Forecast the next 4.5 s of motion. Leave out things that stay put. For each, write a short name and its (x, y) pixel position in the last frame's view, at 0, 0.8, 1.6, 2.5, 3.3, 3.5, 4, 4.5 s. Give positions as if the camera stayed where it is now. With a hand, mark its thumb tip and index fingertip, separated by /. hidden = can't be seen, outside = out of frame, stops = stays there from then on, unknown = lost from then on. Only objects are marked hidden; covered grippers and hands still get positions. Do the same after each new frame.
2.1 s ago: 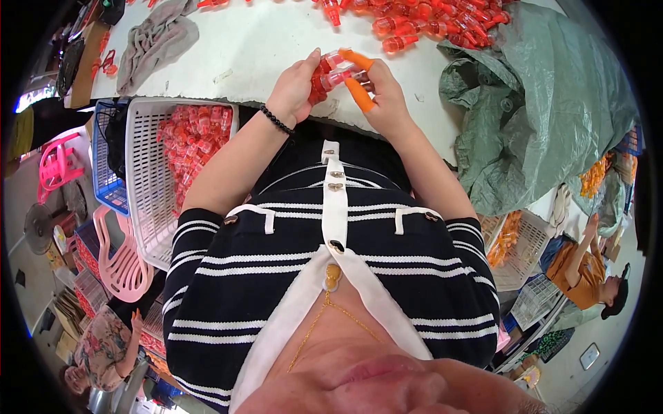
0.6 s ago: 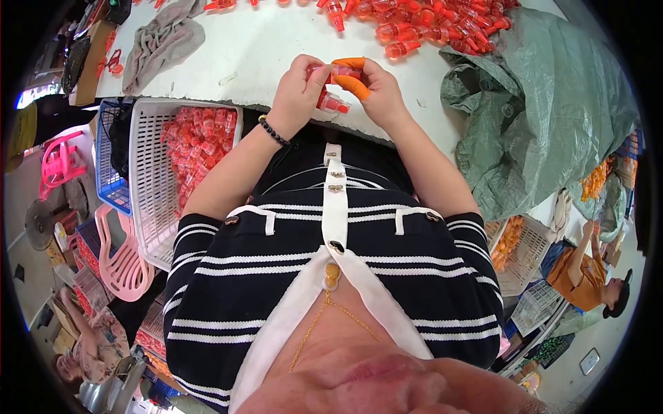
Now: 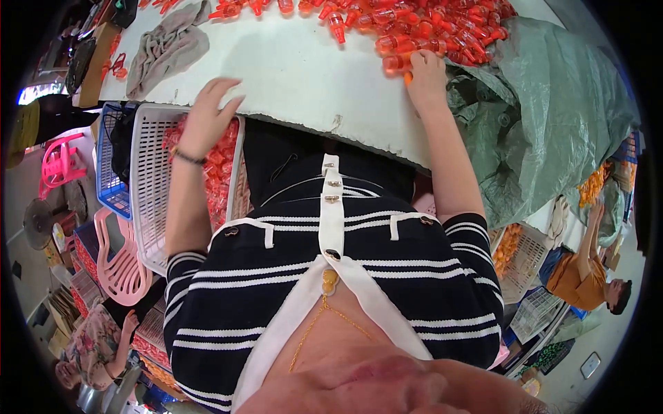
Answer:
pair of small red bottles: (398, 62) (361, 84) (328, 88) (348, 98) (362, 100) (329, 85) stops
clear plastic cap: hidden hidden hidden (372, 90) (373, 88) (338, 67) (344, 67) (345, 65)
clear plastic cap: hidden hidden hidden hidden hidden hidden (475, 91) (361, 89)
left hand: (239, 96)/(236, 82) (360, 87)/(360, 70) (315, 65)/(330, 76) (347, 79)/(354, 87) (352, 84)/(354, 84) (319, 70)/(332, 77) (329, 70)/(335, 79) (334, 68)/(331, 74)
right hand: (409, 67)/(412, 55) (378, 89)/(382, 77) (472, 98)/(478, 89) (364, 98)/(370, 80) (394, 92)/(389, 85) (468, 86)/(471, 84) (461, 88)/(472, 80) (356, 98)/(355, 79)

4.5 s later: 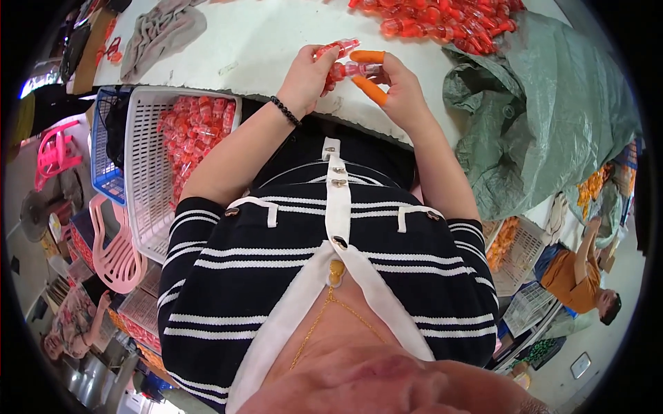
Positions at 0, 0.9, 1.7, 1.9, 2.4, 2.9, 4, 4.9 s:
pair of small red bottles: (333, 64) (275, 65) hidden hidden hidden hidden hidden hidden
left hand: (337, 48)/(333, 55) (278, 74)/(262, 59) (239, 159)/(236, 171) (241, 152)/(240, 159) stops
right hand: (359, 79)/(359, 60) (302, 79)/(294, 75) outside outside (225, 24)/(194, 65) (251, 69)/(231, 74) (259, 77)/(244, 83) (262, 72)/(263, 83)

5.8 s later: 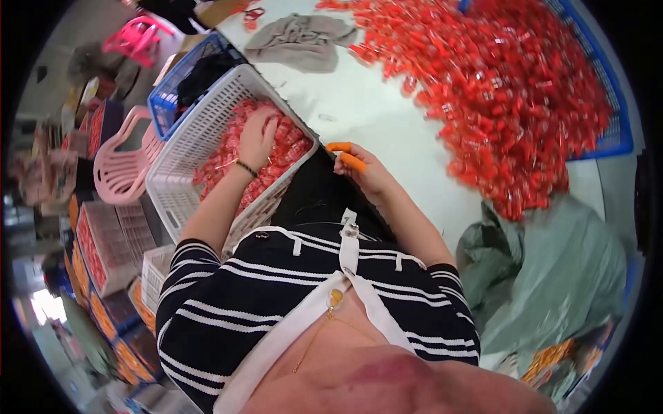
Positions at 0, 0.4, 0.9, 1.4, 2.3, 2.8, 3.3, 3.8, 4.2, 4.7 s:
pair of small red bottles: hidden hidden hidden hidden (397, 104) (410, 115) (398, 133) (400, 178) (404, 183) (398, 181)
clear plastic cap: hidden hidden hidden hidden hidden hidden hidden (494, 253) (460, 211) (425, 189)
left hand: (276, 124)/(274, 115) (377, 61)/(371, 41) (419, 128)/(412, 93) (394, 145)/(399, 118) (405, 102)/(394, 91) (422, 113)/(411, 99) (412, 127)/(405, 122) (411, 162)/(408, 176) stops
right hand: (344, 157)/(333, 150) (398, 158)/(408, 142) (429, 164)/(458, 149) (422, 161)/(448, 147) (438, 205)/(448, 196) (527, 276)/(539, 278) (501, 273)/(511, 275) (483, 254)/(491, 260) (450, 211)/(462, 211) (418, 196)/(428, 182)

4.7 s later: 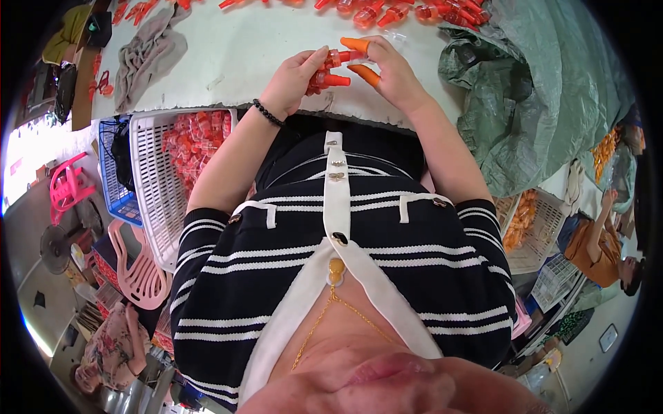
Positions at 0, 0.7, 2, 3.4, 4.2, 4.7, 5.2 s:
pair of small red bottles: hidden hidden hidden (400, 39) (335, 66) (340, 74) (345, 72)
clear plastic cap: (355, 56) (350, 73) (336, 41) hidden hidden hidden hidden
clear plastic cap: hidden hidden hidden hidden hidden (382, 51) (370, 59)
left hand: (323, 48)/(334, 60) (335, 75)/(332, 62) (323, 50)/(318, 48) (372, 28)/(365, 11) (327, 46)/(342, 51) (335, 46)/(353, 60) (347, 55)/(351, 58)
right hand: (356, 68)/(350, 47) (353, 74)/(347, 71) (331, 75)/(334, 61) (408, 33)/(411, 26) (468, 56)/(475, 45) (384, 56)/(384, 35) (366, 65)/(362, 49)

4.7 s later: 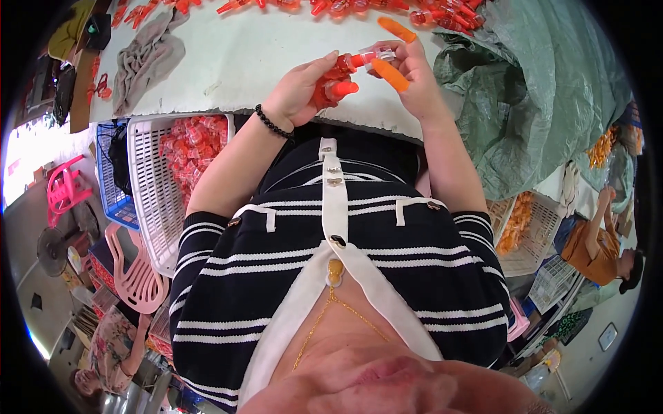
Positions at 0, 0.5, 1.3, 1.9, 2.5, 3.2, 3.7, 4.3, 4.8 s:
pair of small red bottles: (335, 80) (339, 78) (324, 64) (321, 57) (327, 54) (247, 92) hidden hidden hidden
pair of small red bottles: hidden hidden hidden hidden hidden hidden hidden (313, 51) (313, 75)
clear plastic cap: (375, 57) (364, 64) (339, 45) (330, 34) (344, 27) (263, 71) hidden hidden hidden
clear plastic cap: hidden hidden (482, 90) (344, 69) (343, 74) (258, 110) hidden hidden hidden
left hand: (330, 53)/(347, 66) (341, 61)/(345, 64) (313, 44)/(325, 53) (310, 36)/(318, 47) (322, 45)/(312, 39) (244, 84)/(243, 80) (273, 27)/(266, 12) (301, 37)/(295, 35) (308, 57)/(321, 60)
right hand: (377, 62)/(378, 41) (360, 71)/(356, 55) (476, 93)/(483, 82) (342, 81)/(334, 55) (333, 75)/(333, 66) (330, 62)/(329, 47) outside (333, 73)/(335, 54) (491, 89)/(505, 82)

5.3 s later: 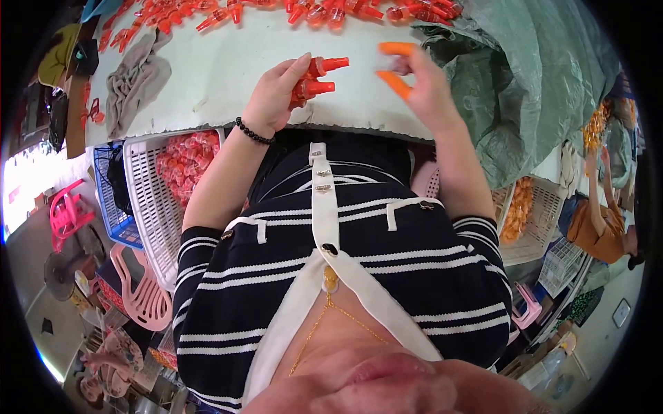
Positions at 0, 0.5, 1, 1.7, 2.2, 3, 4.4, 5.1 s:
pair of small red bottles: (311, 80) (314, 82) (335, 92) (306, 72) (298, 67) (296, 66) hidden hidden
pair of small red bottles: hidden hidden hidden hidden hidden hidden (321, 46) (298, 77)
clear plastic cap: (392, 64) (337, 67) (351, 91) (321, 52) (310, 46) (304, 42) hidden hidden
clear plastic cap: hidden hidden hidden (444, 78) (318, 75) (314, 79) hidden hidden
left hand: (305, 57)/(318, 67) (310, 60)/(321, 70) (336, 95)/(334, 75) (289, 51)/(307, 61) (282, 48)/(296, 58) (283, 56)/(277, 55) (309, 38)/(306, 22) (290, 55)/(309, 68)
right hand: (388, 74)/(392, 48) (342, 79)/(336, 59) (358, 82)/(348, 84) (432, 87)/(439, 65) (326, 83)/(318, 68) (304, 86)/(306, 75) (360, 48)/(367, 38) (471, 39)/(490, 39)

